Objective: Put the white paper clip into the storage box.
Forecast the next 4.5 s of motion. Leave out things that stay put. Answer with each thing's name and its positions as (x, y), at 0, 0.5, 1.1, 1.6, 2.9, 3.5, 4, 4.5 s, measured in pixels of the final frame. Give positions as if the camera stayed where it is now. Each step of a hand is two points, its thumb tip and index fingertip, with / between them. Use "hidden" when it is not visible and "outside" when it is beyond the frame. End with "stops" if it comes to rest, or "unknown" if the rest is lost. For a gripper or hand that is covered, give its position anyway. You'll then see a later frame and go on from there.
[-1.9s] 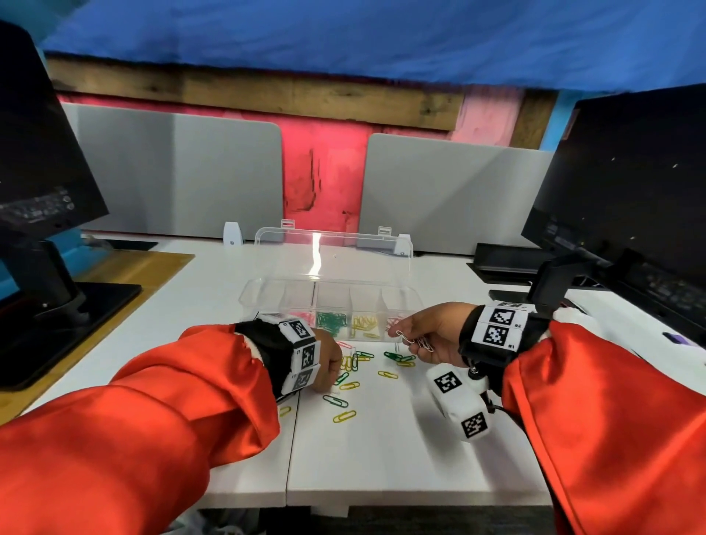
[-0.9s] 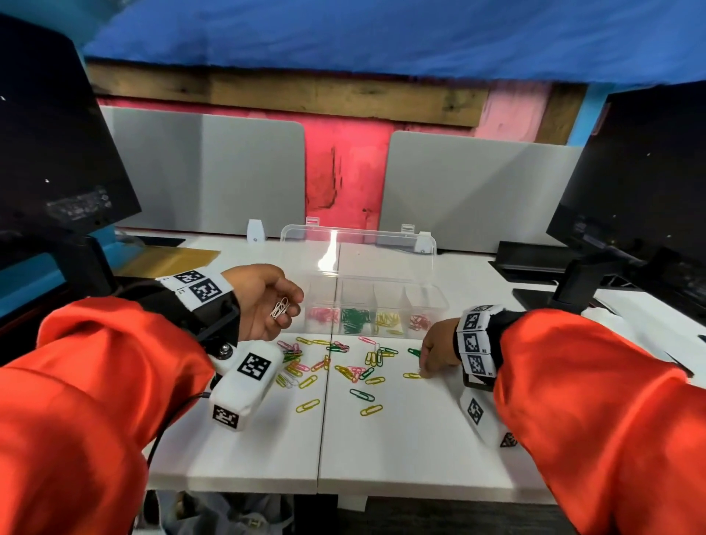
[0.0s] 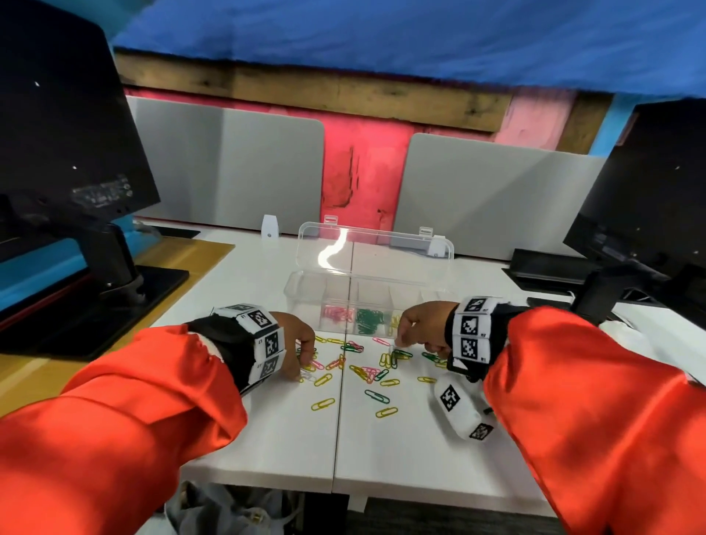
bunch of white paper clips: (419, 340) (396, 336) (417, 329) (360, 346) (332, 340) (432, 339) (473, 360) (440, 357)
bunch of white paper clips: hidden hidden hidden (243, 305) (242, 328) hidden hidden (297, 325)
left hand: (301, 374)/(309, 362) (296, 373)/(304, 370) (300, 342)/(292, 348) (252, 299)/(246, 290) (256, 320)/(269, 320) (309, 383)/(310, 376) (314, 359)/(309, 366) (303, 318)/(312, 314)
right hand: (398, 344)/(406, 343) (395, 347)/(388, 346) (407, 329)/(418, 329) (344, 338)/(335, 345) (317, 342)/(323, 340) (415, 335)/(409, 336) (466, 353)/(453, 350) (454, 369)/(420, 354)

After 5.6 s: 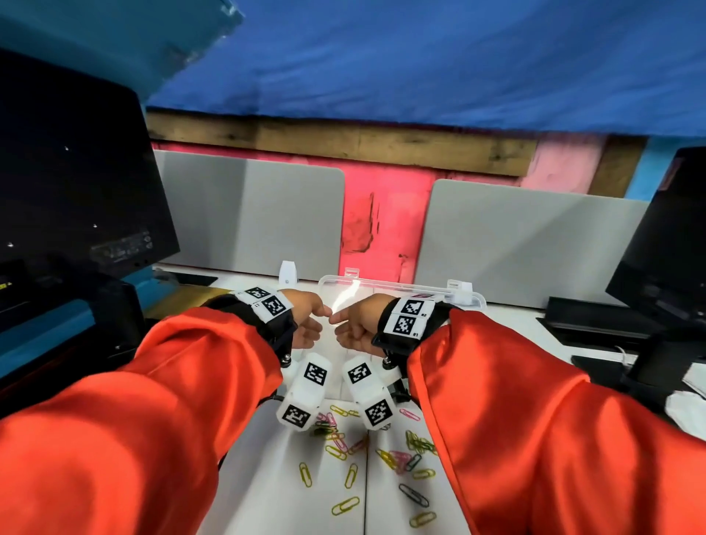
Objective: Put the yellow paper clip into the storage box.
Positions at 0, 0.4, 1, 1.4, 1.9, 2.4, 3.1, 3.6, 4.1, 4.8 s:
bunch of yellow paper clips: hidden hidden hidden hidden hidden (320, 419) hidden hidden hidden (338, 402)
yellow paper clip: (345, 505) (345, 505) (345, 505) (345, 505) (345, 505) (345, 505) (357, 520) (363, 522) hidden hidden
left hand: (322, 314)/(333, 318) (333, 372)/(331, 377) (318, 478)/(295, 481) (303, 476)/(299, 482) (316, 458)/(330, 453) (330, 400)/(351, 412) (349, 516)/(348, 506) (358, 523)/(364, 514) (351, 447)/(352, 438) (355, 401)/(350, 409)
right hand: (362, 336)/(334, 326) (406, 372)/(392, 370) (413, 521)/(399, 498) (426, 506)/(425, 508) (433, 475)/(440, 480) (494, 424)/(493, 435) (482, 463)/(492, 468) (513, 436)/(511, 442) (495, 461)/(482, 444) (487, 448)/(491, 455)

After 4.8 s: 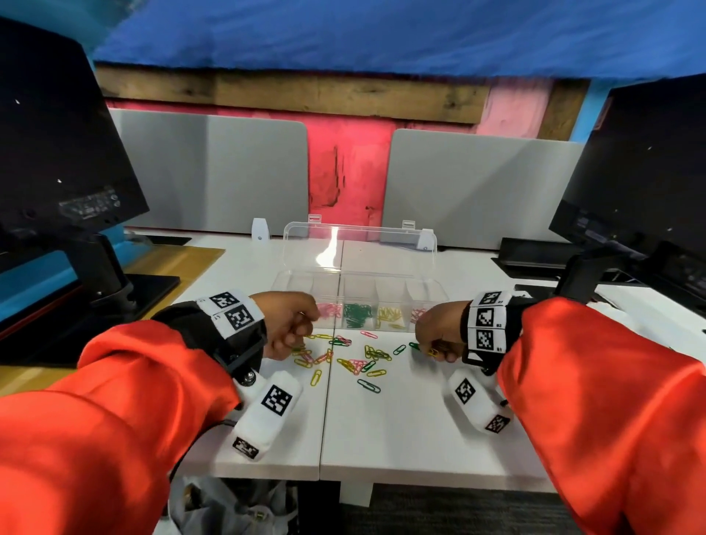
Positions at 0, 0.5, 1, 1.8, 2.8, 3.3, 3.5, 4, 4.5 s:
bunch of yellow paper clips: (435, 351) hidden hidden (419, 337) hidden hidden (430, 329) hidden hidden
left hand: (316, 318)/(310, 321) (324, 385)/(310, 372) (323, 362)/(315, 363) (336, 330)/(345, 336) (346, 372)/(347, 361) (342, 372)/(337, 366) unknown
right hand: (429, 350)/(430, 353) (380, 348)/(389, 347) (375, 379)/(378, 370) (406, 327)/(416, 326) (409, 429)/(416, 421) (421, 337)/(409, 336) (428, 322)/(422, 320) (379, 359)/(373, 351) (394, 369)/(402, 361)

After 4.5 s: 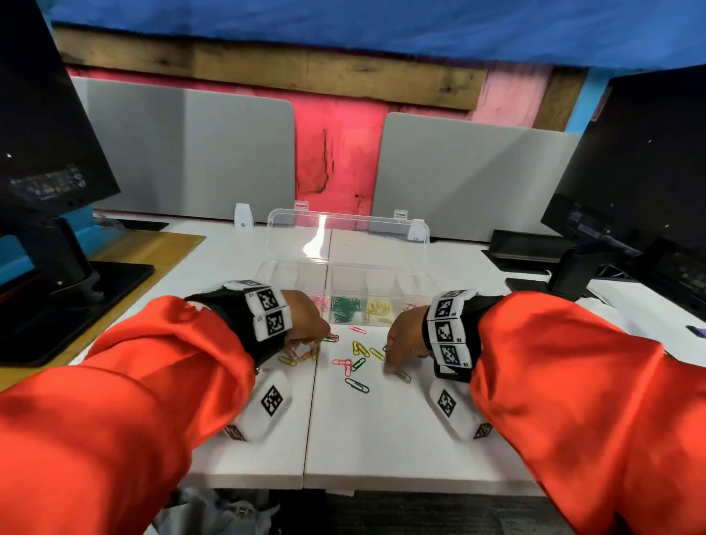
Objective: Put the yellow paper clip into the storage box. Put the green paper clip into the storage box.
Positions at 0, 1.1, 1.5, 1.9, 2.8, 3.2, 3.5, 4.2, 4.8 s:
bunch of yellow paper clips: hidden (268, 318) (254, 325) (258, 326) (269, 324) (301, 301) (351, 272) (384, 310) (384, 310)
bunch of yellow paper clips: hidden hidden hidden hidden hidden (396, 304) (411, 270) (384, 310) (384, 310)
left hand: (321, 331)/(309, 343) (252, 317)/(283, 313) (240, 323)/(274, 317) (242, 325)/(280, 318) (243, 329)/(281, 319) (282, 305)/(317, 290) (359, 259)/(367, 262) (382, 260)/(383, 261) (360, 393)/(372, 376)
right hand: (384, 367)/(393, 358) (361, 334)/(371, 342) (352, 351)/(368, 347) (348, 355)/(373, 348) (349, 358)/(364, 359) (378, 305)/(384, 304) (397, 269)/(391, 267) (412, 265)/(403, 266) (405, 346)/(401, 332)

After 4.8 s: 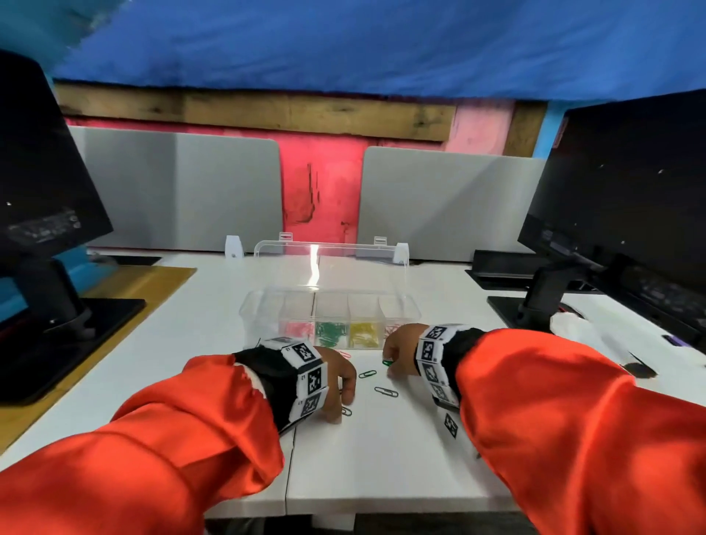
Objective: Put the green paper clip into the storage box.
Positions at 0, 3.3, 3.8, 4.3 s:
green paper clip: (344, 410) (344, 349) hidden hidden
bunch of green paper clips: (388, 362) (423, 362) hidden hidden
dark green paper clip: (386, 392) (386, 392) (392, 378) (398, 365)
left hand: (343, 416)/(354, 399) (350, 341)/(354, 350) unknown
right hand: (387, 368)/(384, 354) (402, 354)/(414, 358) unknown

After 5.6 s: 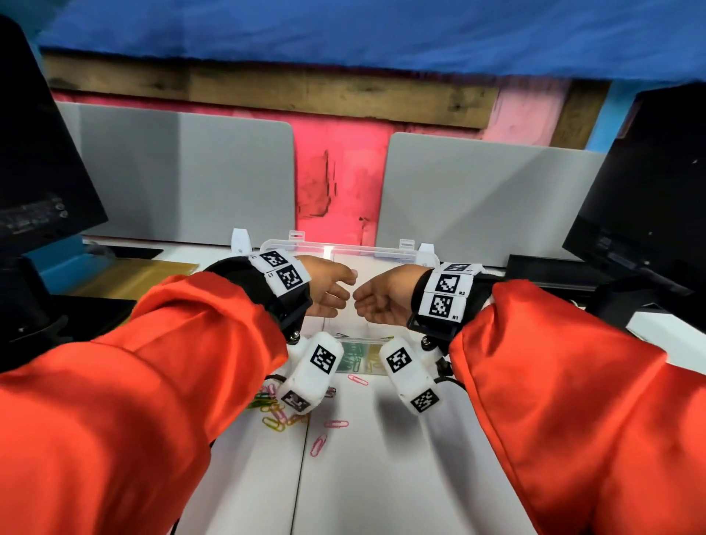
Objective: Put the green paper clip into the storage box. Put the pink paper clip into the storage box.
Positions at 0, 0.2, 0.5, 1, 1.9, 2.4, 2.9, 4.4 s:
pink paper clip: (319, 445) (319, 445) (319, 445) (326, 447) (307, 355) hidden hidden hidden
pink paper clip: (359, 379) (359, 379) (356, 383) hidden hidden hidden hidden (340, 398)
left hand: (356, 275)/(355, 283) (336, 320)/(331, 317) (325, 424)/(315, 418) (324, 442)/(320, 424) (306, 345)/(329, 350) (345, 442)/(339, 423) (307, 403)/(302, 410) (244, 404)/(243, 390)
right hand: (379, 307)/(357, 300) (379, 316)/(365, 316) (363, 384)/(353, 375) (372, 401)/(366, 389) unknown

